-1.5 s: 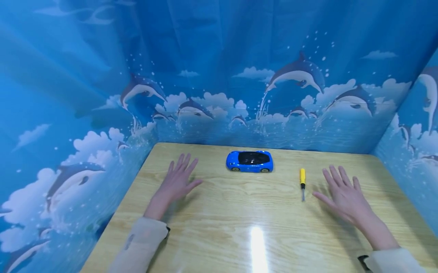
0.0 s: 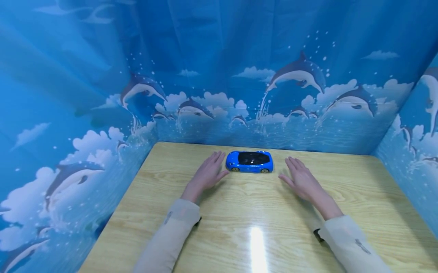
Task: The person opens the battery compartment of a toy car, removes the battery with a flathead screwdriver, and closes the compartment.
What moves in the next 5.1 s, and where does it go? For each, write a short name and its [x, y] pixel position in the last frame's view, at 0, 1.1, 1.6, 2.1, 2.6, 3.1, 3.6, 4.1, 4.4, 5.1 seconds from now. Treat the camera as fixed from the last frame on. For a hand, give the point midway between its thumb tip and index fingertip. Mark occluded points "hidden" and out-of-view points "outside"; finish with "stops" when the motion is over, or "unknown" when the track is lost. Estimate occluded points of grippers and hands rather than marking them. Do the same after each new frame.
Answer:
blue toy car: [250, 162] [252, 161] [251, 161] [251, 165] [251, 170] [250, 177] [251, 181] [251, 187] [251, 190] [251, 196]
left hand: [226, 162] [234, 159] [233, 158] [233, 161] [233, 166] [233, 173] [232, 178] [233, 183] [232, 186] [232, 193]
right hand: [283, 167] [270, 161] [269, 162] [268, 167] [269, 172] [271, 180] [271, 185] [273, 191] [273, 194] [274, 202]

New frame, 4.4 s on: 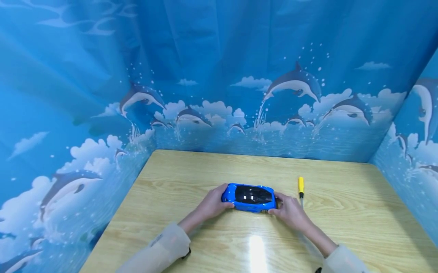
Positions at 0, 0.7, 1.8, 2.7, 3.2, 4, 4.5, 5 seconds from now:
blue toy car: [249, 197] [249, 204] [250, 206] [253, 198] [254, 192] [257, 188] stops
left hand: [230, 194] [230, 200] [230, 204] [232, 190] [233, 184] [233, 179] [235, 179] [235, 184]
right hand: [272, 202] [272, 210] [271, 211] [276, 199] [277, 193] [283, 186] [285, 186] [286, 185]

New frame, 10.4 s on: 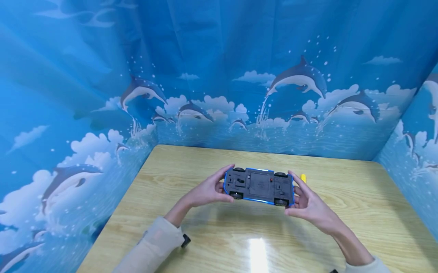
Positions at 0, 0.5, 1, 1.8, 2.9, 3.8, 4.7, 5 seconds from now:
blue toy car: [259, 187] [259, 187] [257, 188] [257, 189] [256, 188] [260, 194] stops
left hand: [234, 180] [235, 182] [235, 183] [235, 184] [235, 185] [240, 189] stops
right hand: [288, 190] [286, 190] [285, 192] [283, 194] [284, 191] [269, 182] [252, 189] [252, 191]

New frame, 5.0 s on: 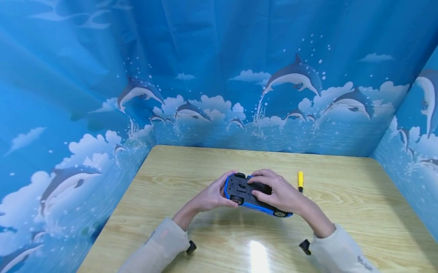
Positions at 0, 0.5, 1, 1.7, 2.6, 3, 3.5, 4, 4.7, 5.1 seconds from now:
blue toy car: [257, 194] [259, 202] [259, 202] [257, 195] [256, 195] [256, 196] [252, 194] [248, 195] [244, 195] [244, 193]
black battery cover: [257, 190] [260, 192] [263, 192] [266, 190] [268, 189] [269, 178] [280, 166] [274, 164] [267, 169] [266, 170]
left hand: [239, 188] [243, 193] [243, 194] [242, 190] [241, 190] [238, 190] [234, 189] [229, 189] [225, 190] [223, 189]
right hand: [249, 189] [252, 195] [253, 195] [255, 190] [259, 188] [264, 179] [276, 167] [273, 163] [266, 169] [264, 171]

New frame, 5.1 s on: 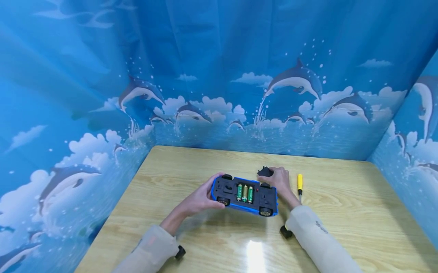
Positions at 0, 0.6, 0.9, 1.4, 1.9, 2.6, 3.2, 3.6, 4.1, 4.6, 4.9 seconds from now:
yellow-handled screwdriver: [300, 188] [300, 188] [300, 188] [300, 188] [300, 188] [300, 188] [297, 189] [299, 188] [299, 183] [300, 176] [295, 173]
right hand: [264, 173] [264, 175] [264, 175] [273, 168] [300, 168] [301, 179] [299, 181] [299, 182] [300, 178] [298, 168] [294, 165]

